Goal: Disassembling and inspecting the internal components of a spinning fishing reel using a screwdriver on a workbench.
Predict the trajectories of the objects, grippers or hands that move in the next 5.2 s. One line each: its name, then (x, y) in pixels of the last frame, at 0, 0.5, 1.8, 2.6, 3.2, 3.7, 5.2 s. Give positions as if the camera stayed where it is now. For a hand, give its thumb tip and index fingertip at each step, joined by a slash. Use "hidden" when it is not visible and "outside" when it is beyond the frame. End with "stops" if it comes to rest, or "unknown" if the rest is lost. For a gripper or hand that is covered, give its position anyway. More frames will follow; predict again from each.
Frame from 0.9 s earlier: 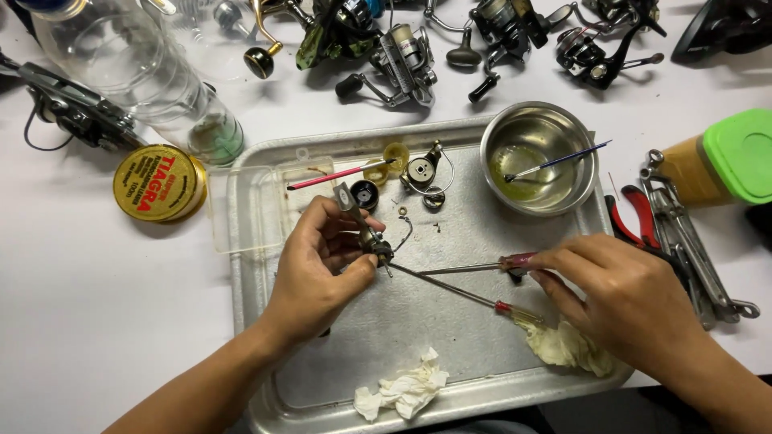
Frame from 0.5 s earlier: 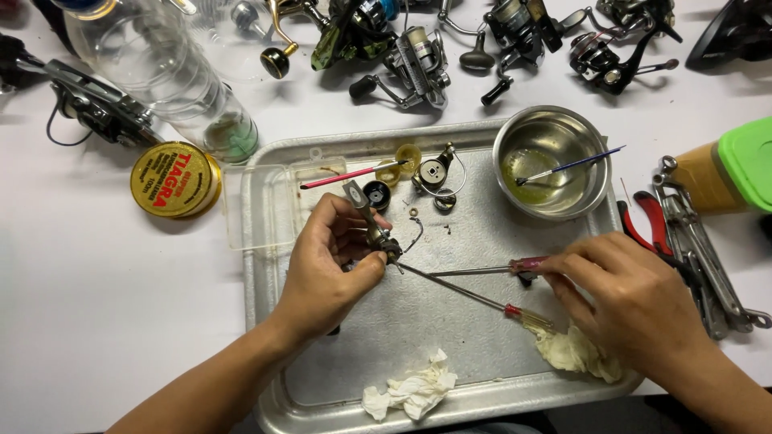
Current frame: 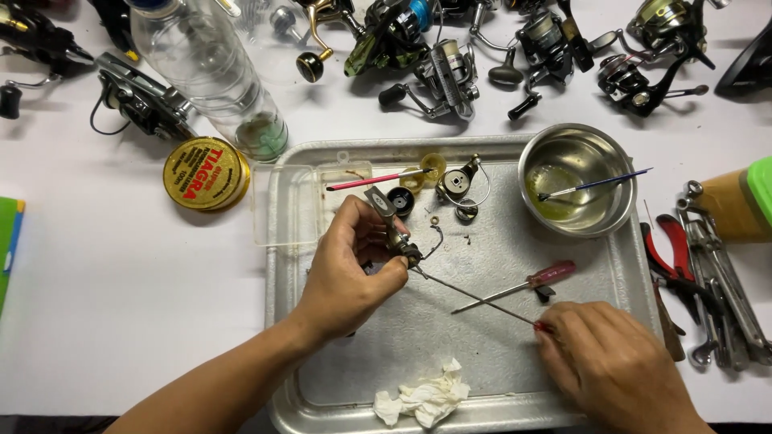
long thin screwdriver with red collar: (502, 310) (557, 333) (537, 328) (545, 322) (534, 320) (534, 313) (573, 124)
left hand: (405, 261)/(389, 231) (408, 262)/(392, 231) (408, 263)/(388, 236) (410, 260)/(388, 233) (405, 258)/(380, 231) (405, 258)/(380, 231) (399, 249)/(380, 218)
right hand: (539, 332)/(548, 322) (625, 369)/(638, 359) (592, 369)/(603, 361) (565, 347)/(597, 327) (549, 348)/(587, 334) (552, 336)/(585, 326) (598, 143)/(607, 148)

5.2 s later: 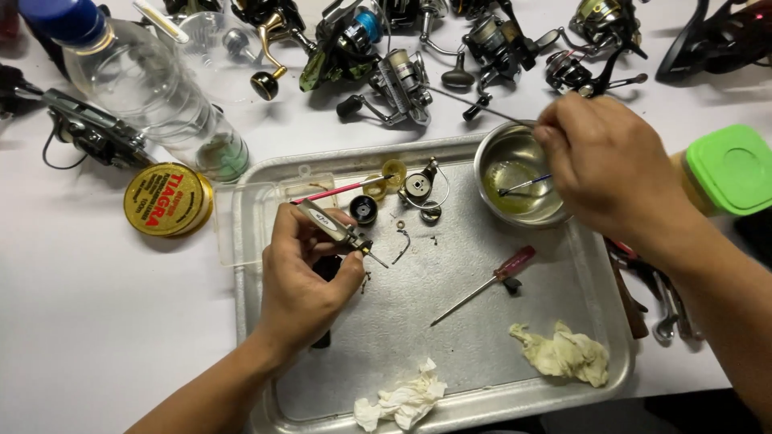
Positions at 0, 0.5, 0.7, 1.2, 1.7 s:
partly disassembled fishing reel body: (344, 236) (345, 234) (341, 232) (355, 238) (369, 253)
long thin screwdriver with red collar: (513, 119) (486, 121) (491, 124) (526, 120) (428, 238)
left hand: (358, 254)/(336, 226) (359, 254)/(335, 226) (357, 252)/(334, 224) (371, 260)/(359, 216) (384, 276)/(378, 242)
right hand: (538, 136)/(548, 139) (513, 128)/(514, 132) (513, 132)/(516, 137) (554, 140)/(553, 145) (451, 258)/(453, 247)

